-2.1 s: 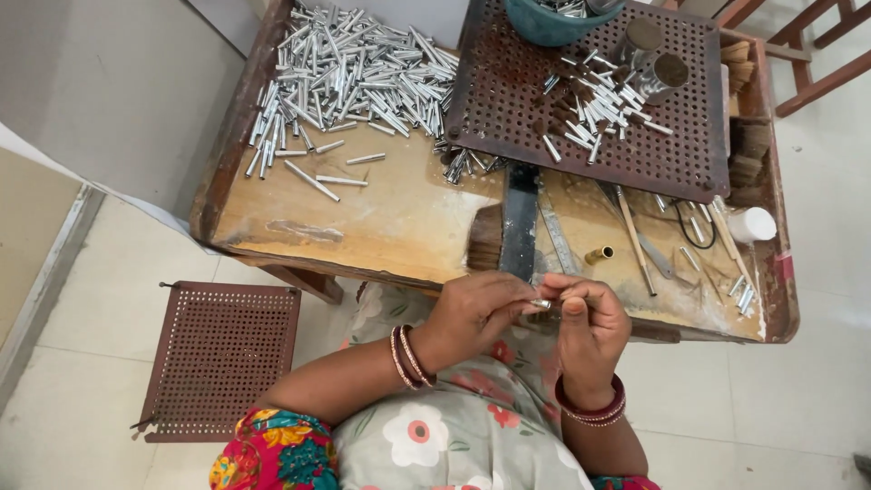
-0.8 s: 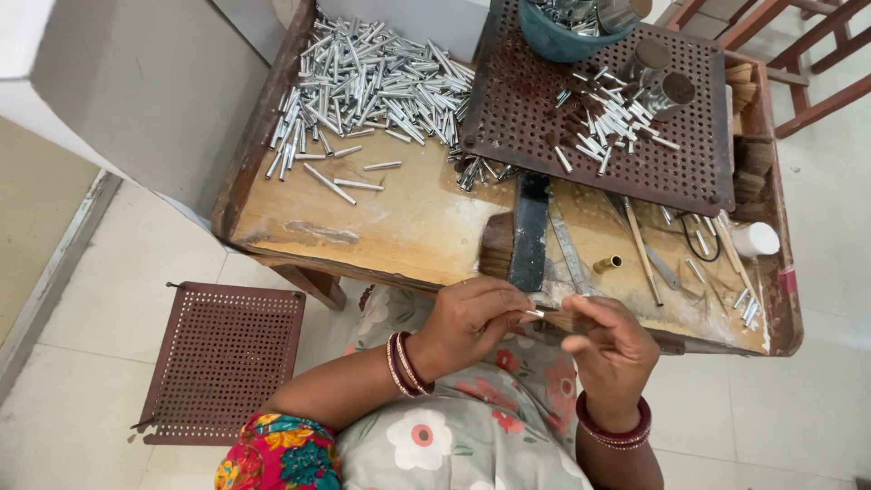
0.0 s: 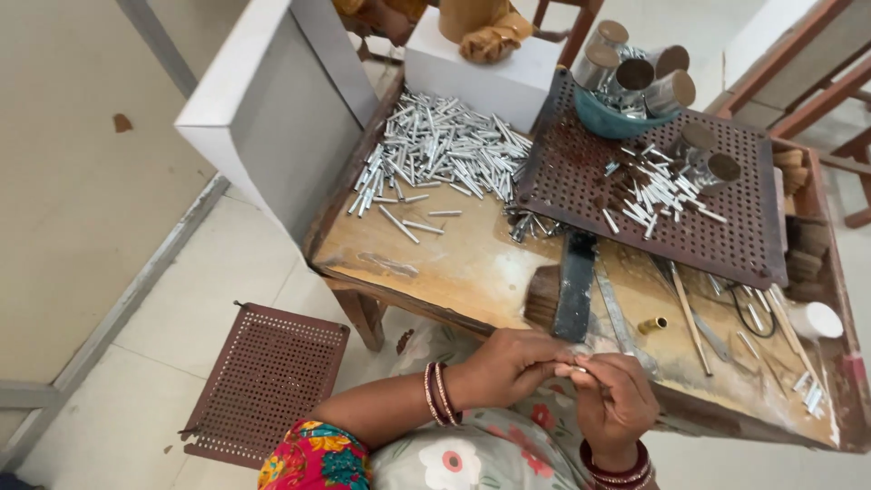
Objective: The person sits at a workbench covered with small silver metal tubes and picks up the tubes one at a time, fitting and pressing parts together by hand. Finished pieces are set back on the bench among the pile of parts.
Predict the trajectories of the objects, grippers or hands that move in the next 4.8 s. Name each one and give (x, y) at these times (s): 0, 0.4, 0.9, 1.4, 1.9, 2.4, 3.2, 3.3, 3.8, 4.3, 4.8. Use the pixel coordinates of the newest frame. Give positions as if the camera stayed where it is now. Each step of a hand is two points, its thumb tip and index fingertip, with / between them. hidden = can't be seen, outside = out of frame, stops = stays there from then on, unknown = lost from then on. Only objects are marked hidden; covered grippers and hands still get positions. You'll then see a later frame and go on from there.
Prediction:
silver metal tube: (577, 367) (642, 348) (653, 365) (648, 369) (619, 340) (606, 333) (580, 332) (566, 348) (543, 315) (550, 277) (534, 275)
wooden stick with metal tip: (690, 320) (690, 320) (690, 320) (690, 320) (690, 320) (690, 320) (690, 320) (690, 320) (690, 320) (672, 310) (598, 344)
left hand: (562, 368)/(572, 353) (513, 300)/(516, 279) (505, 392)/(501, 383) (508, 376)/(506, 367) (380, 262)/(370, 248) (298, 246)/(321, 241) (401, 300)/(391, 272) (492, 339)/(501, 325) (548, 328)/(552, 322) (553, 291)/(550, 293) (532, 280)/(537, 279)
right hand: (574, 371)/(586, 359) (657, 355)/(652, 351) (679, 379)/(674, 376) (666, 374)/(666, 369) (625, 352)/(635, 341) (617, 344)/(630, 334) (590, 350)/(600, 342) (575, 364)/(584, 358) (660, 337)/(670, 323) (673, 333)/(686, 336) (608, 356)/(624, 349)

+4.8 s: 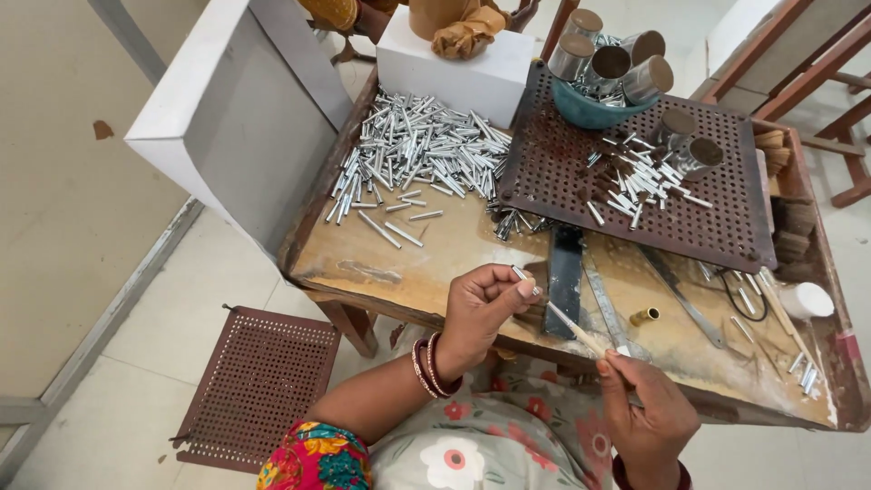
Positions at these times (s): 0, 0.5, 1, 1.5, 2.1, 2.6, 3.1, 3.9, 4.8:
silver metal tube: (525, 279) (527, 289) (567, 335) (567, 352) (558, 352) (569, 358) (650, 392) (665, 362) hidden
wooden stick with metal tip: (593, 346) (583, 340) (668, 311) stops
left hand: (523, 285)/(529, 283) (530, 299)/(531, 300) (565, 336)/(559, 339) (553, 332)/(563, 332) (544, 319)/(549, 327) (572, 369)/(564, 371) (594, 421)/(590, 398) (589, 441)/(591, 418) (527, 296)/(526, 246)
right hand: (605, 358)/(620, 349) (605, 354)/(616, 347) (576, 363)/(588, 340) (572, 367)/(578, 353) (561, 361)/(565, 348) (543, 430)/(540, 403) (648, 398)/(658, 395) (673, 368)/(686, 367) (555, 326)/(565, 313)

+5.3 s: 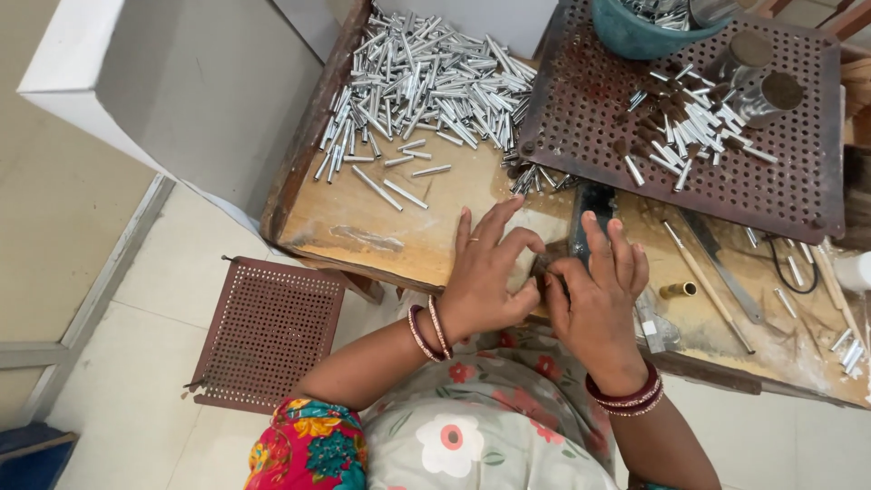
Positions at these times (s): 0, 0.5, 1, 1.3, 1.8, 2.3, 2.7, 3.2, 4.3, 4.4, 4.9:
small tuft of brown bristles: (542, 271) (561, 272) (589, 287) (597, 288) (610, 300) (614, 297) (709, 269) (708, 260) (700, 261) stops
left hand: (530, 280)/(533, 239) (538, 285)/(538, 275) (589, 292)/(576, 294) (591, 285)/(574, 292) (605, 293)/(589, 299) (599, 288)/(573, 301) (523, 211)/(511, 221) (514, 217)/(505, 225) (513, 216)/(502, 234) (513, 215)/(501, 234) (514, 214)/(505, 227)
right hand: (550, 281)/(553, 270) (575, 271)/(580, 272) (591, 296)/(601, 284) (613, 291)/(614, 278) (606, 305)/(634, 264) (626, 293)/(628, 289) (724, 277)/(717, 281) (719, 266)/(714, 277) (704, 265)/(700, 278) (711, 267)/(707, 275) (709, 267)/(708, 267)

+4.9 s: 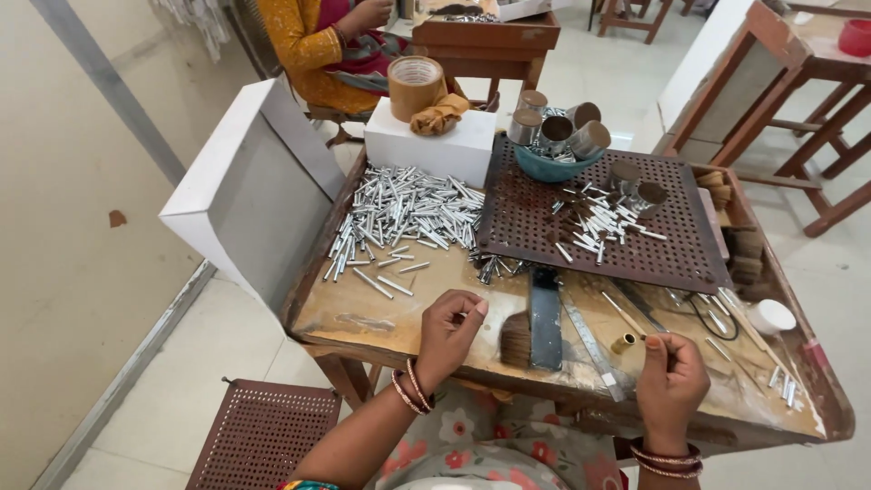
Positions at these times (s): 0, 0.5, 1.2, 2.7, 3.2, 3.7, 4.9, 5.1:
small tuft of brown bristles: (646, 338) (644, 335) (652, 347) (644, 338) (642, 337) (642, 340) (646, 368) (644, 366)
small brass cylinder: (622, 343) (622, 343) (622, 343) (622, 343) (622, 343) (622, 343) (636, 377) (635, 374)
left hand: (485, 306)/(480, 319) (481, 303)/(476, 314) (581, 410)/(570, 400) (483, 311)/(480, 313) (484, 311)/(480, 312) (484, 311)/(480, 307) (634, 385)/(658, 331) (630, 374)/(657, 326)
right hand: (652, 338)/(654, 340) (650, 332)/(651, 340) (663, 356)/(662, 357) (653, 336)/(654, 345) (650, 335)/(651, 341) (652, 337)/(653, 344) (663, 364)/(657, 364) (660, 362)/(657, 362)

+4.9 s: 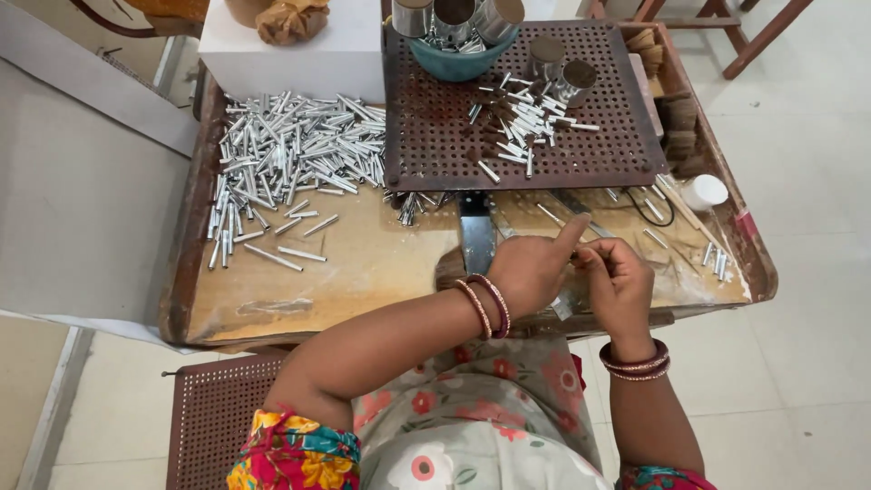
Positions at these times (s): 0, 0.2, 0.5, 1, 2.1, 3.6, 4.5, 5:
small tuft of brown bristles: (574, 255) (572, 253) (569, 257) hidden hidden (577, 256) (522, 302) (555, 289)
left hand: (564, 275)/(581, 215) (559, 264)/(581, 210) (564, 263)/(585, 208) (546, 269)/(546, 186) (407, 252)/(398, 241) (480, 284)/(470, 259) (517, 297)/(515, 304) (307, 202)/(312, 198)
right hand: (589, 248)/(584, 248) (586, 246)/(584, 247) (579, 257)/(580, 252) (555, 289)/(585, 229) (554, 242)/(571, 229) (578, 253)/(580, 254) (522, 305)/(530, 296) (569, 272)/(569, 284)

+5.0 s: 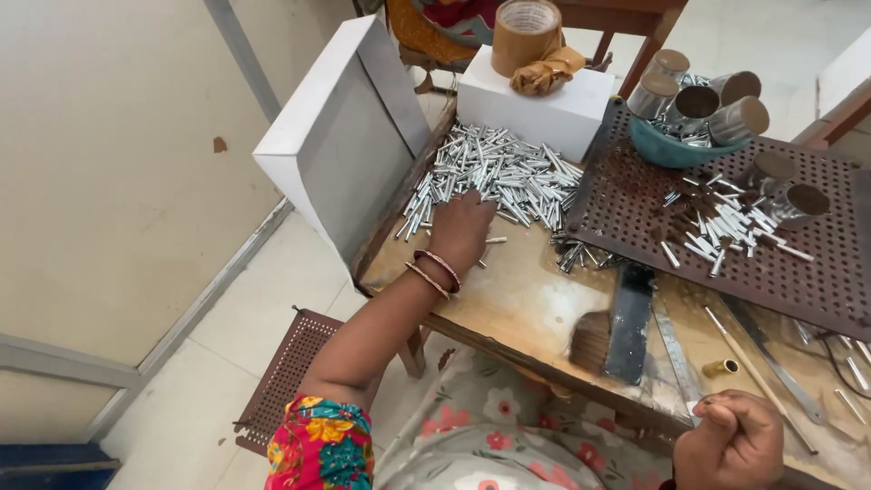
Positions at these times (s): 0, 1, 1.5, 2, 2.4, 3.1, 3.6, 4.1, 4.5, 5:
silver metal tube: hidden (644, 439) (571, 313) (628, 395) (626, 398) (614, 401) (608, 394) (618, 405) (607, 384) (574, 327)
wooden stick with metal tip: (761, 381) (761, 381) (761, 381) (761, 381) (761, 381) (761, 381) (761, 381) (761, 381) (761, 381) (675, 416)
small tuft of brown bristles: (697, 408) (663, 414) (674, 403) (645, 404) (640, 405) (629, 409) (630, 403) (639, 412) (626, 400) hidden
left hand: (484, 221)/(489, 219) (634, 444)/(640, 436) (563, 301)/(559, 290) (618, 400)/(622, 386) (617, 399)/(620, 388) (603, 399)/(612, 388) (606, 398)/(608, 386) (612, 409)/(615, 398) (606, 393)/(611, 381) (570, 334)/(577, 329)
right hand: (723, 398)/(715, 411) (685, 409)/(685, 410) (694, 407)/(689, 411) (664, 412)/(659, 405) (656, 406)/(646, 396) (630, 408)/(637, 396) (633, 408)/(643, 392) (637, 488)/(678, 396) (647, 415)/(646, 394) (722, 444)/(726, 439)

